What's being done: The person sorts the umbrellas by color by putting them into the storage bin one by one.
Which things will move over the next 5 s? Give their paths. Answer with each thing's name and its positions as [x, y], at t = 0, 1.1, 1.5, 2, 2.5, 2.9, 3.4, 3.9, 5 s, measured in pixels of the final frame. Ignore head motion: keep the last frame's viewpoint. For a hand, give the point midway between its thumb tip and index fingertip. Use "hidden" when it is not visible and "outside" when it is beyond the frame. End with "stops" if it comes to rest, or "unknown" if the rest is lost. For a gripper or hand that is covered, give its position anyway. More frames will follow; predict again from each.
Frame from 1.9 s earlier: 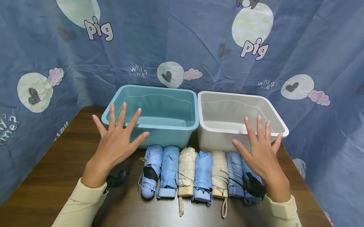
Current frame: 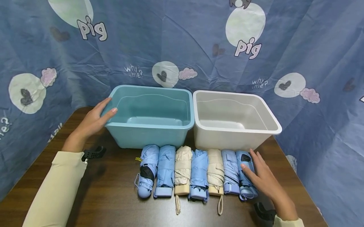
light blue folded umbrella with black patch: [246, 175] [247, 174] [248, 174] [253, 174] [260, 170] [261, 166] [248, 146] [227, 124] [183, 97]
right hand: [240, 156] [236, 160] [240, 159] [247, 159] [257, 154] [258, 149] [246, 129] [224, 108] [181, 83]

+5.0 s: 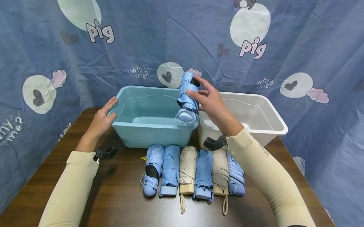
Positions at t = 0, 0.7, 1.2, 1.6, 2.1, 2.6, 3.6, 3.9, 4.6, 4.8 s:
light blue folded umbrella with black patch: [188, 97] [161, 92] [148, 94] [139, 98] [131, 103] [136, 112] [140, 118] stops
right hand: [186, 84] [157, 79] [146, 82] [137, 85] [128, 90] [132, 100] [135, 104] [134, 102] [143, 100] [146, 101]

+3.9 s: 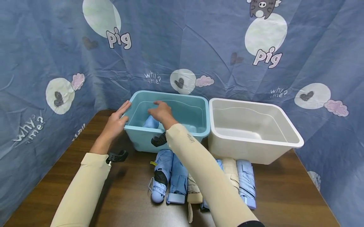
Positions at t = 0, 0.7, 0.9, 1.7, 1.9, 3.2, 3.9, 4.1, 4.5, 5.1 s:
right hand: [147, 106] [156, 104] [159, 105] [180, 126] [188, 131] [236, 160] [243, 167] [243, 169] [241, 168] [236, 168]

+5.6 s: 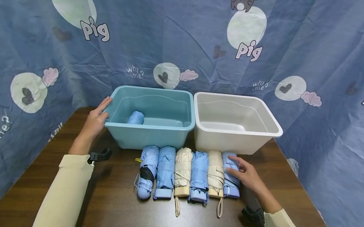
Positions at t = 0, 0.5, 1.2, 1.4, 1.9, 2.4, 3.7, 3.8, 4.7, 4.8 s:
periwinkle folded umbrella: [231, 175] [231, 173] [232, 175] [234, 175] [240, 173] [241, 172] [212, 140] [208, 138] [177, 113] [174, 112]
right hand: [222, 162] [221, 163] [222, 164] [225, 163] [232, 161] [231, 159] [204, 127] [200, 124] [169, 101] [167, 100]

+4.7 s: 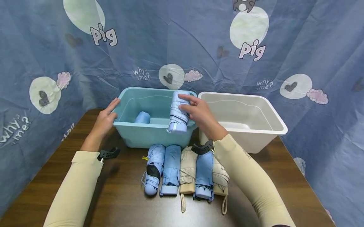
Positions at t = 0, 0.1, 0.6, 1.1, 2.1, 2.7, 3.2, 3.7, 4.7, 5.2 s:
periwinkle folded umbrella: [180, 112] [178, 111] [166, 106] [160, 107] [161, 112] [163, 113] [155, 119] stops
right hand: [173, 101] [171, 100] [162, 96] [155, 97] [153, 107] [156, 108] [157, 106] [156, 106] [162, 105] [173, 110]

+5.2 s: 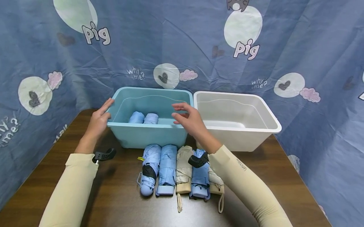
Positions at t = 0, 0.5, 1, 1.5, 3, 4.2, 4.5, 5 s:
beige folded umbrella: [216, 178] [216, 178] [216, 178] [216, 178] [210, 167] [223, 168] [229, 165] [239, 148]
right hand: [167, 110] [184, 122] [201, 138] [216, 148] [206, 158] [221, 157] [228, 154] [240, 138]

